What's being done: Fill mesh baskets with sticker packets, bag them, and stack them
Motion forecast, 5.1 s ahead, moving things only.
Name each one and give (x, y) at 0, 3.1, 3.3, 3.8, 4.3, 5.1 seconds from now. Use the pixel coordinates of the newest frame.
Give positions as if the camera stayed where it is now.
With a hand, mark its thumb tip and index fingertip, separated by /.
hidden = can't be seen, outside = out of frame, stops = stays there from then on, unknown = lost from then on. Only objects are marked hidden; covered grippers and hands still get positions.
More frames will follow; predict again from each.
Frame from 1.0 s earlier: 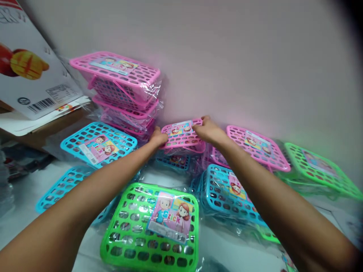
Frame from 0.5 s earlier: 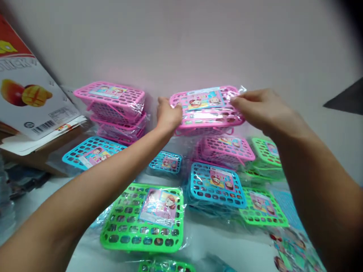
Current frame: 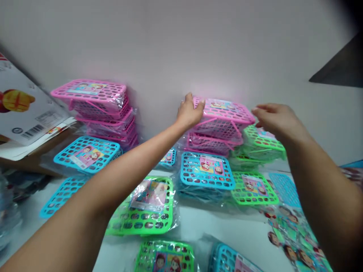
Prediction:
bagged blue mesh basket: (168, 158) (148, 163) (142, 152) (202, 207) outside outside
right hand: (255, 111)/(256, 112) (147, 154)/(153, 155) (144, 142)/(152, 143) unknown

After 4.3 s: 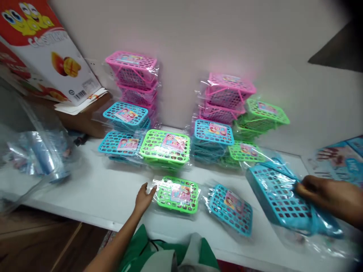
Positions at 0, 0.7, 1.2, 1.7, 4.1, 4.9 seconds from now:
bagged blue mesh basket: (286, 199) (245, 202) stops
stack of bagged green mesh baskets: (166, 150) (166, 150) (166, 153) (167, 137) (173, 121) (173, 121)
bagged green mesh basket: (177, 195) (177, 195) (177, 195) (177, 195) (177, 195) (171, 127)
left hand: (155, 186)/(147, 183) (156, 167)/(158, 169) (146, 167)/(156, 164) (153, 151)/(164, 147) (172, 145)/(163, 141) (152, 119)/(151, 123)
right hand: (292, 186)/(303, 191) (254, 197)/(253, 198) (202, 166)/(202, 147) (175, 146)/(166, 130) (200, 191)/(206, 186) (191, 123)/(193, 132)

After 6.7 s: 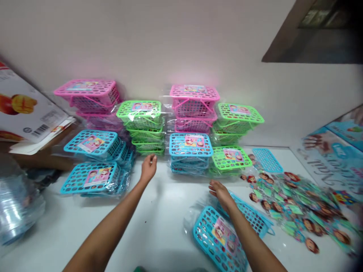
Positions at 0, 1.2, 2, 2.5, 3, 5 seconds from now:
bagged blue mesh basket: (220, 240) (219, 248) (193, 230) (150, 188) (152, 187) (73, 175)
left hand: (155, 156)/(155, 154) (203, 235)/(201, 221) (177, 219)/(175, 215) (137, 192)/(128, 189) unknown
right hand: (213, 181)/(211, 181) (241, 256)/(234, 254) (209, 233)/(208, 236) (163, 193)/(166, 194) (159, 183)/(164, 180) (204, 144)/(206, 149)

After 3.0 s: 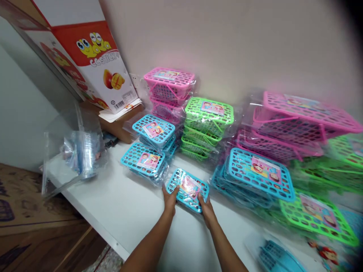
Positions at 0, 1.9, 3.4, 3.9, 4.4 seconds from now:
bagged blue mesh basket: (188, 190) (134, 152) stops
bagged blue mesh basket: (261, 174) (256, 173) (151, 112) stops
bagged blue mesh basket: (244, 193) (244, 193) (244, 193) (244, 180) (248, 183)
right hand: (200, 192)/(202, 189) (283, 178)/(277, 183) (230, 160)/(236, 155) (273, 185)/(280, 186) (277, 196)/(271, 199)

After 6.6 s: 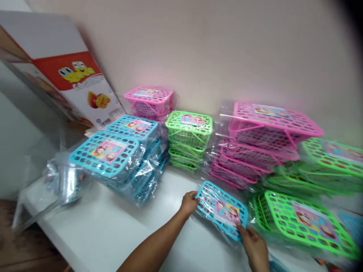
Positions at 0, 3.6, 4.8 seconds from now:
bagged blue mesh basket: (278, 266) (92, 139) (95, 140)
bagged blue mesh basket: (222, 211) (111, 160) (111, 160)
left hand: (201, 197)/(202, 194) (18, 135)/(18, 129) (235, 215)/(223, 202)
right hand: (237, 223)/(239, 229) (94, 150)/(114, 138) outside

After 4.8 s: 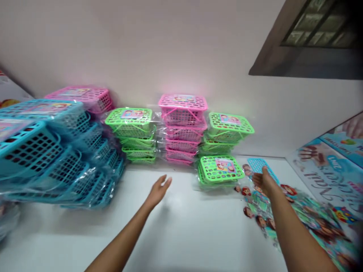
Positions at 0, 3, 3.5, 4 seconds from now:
bagged green mesh basket: (230, 125) hidden (158, 169) (127, 157)
left hand: (172, 179)/(169, 175) (215, 171)/(208, 167) (124, 183)/(120, 176) (107, 166)/(94, 173)

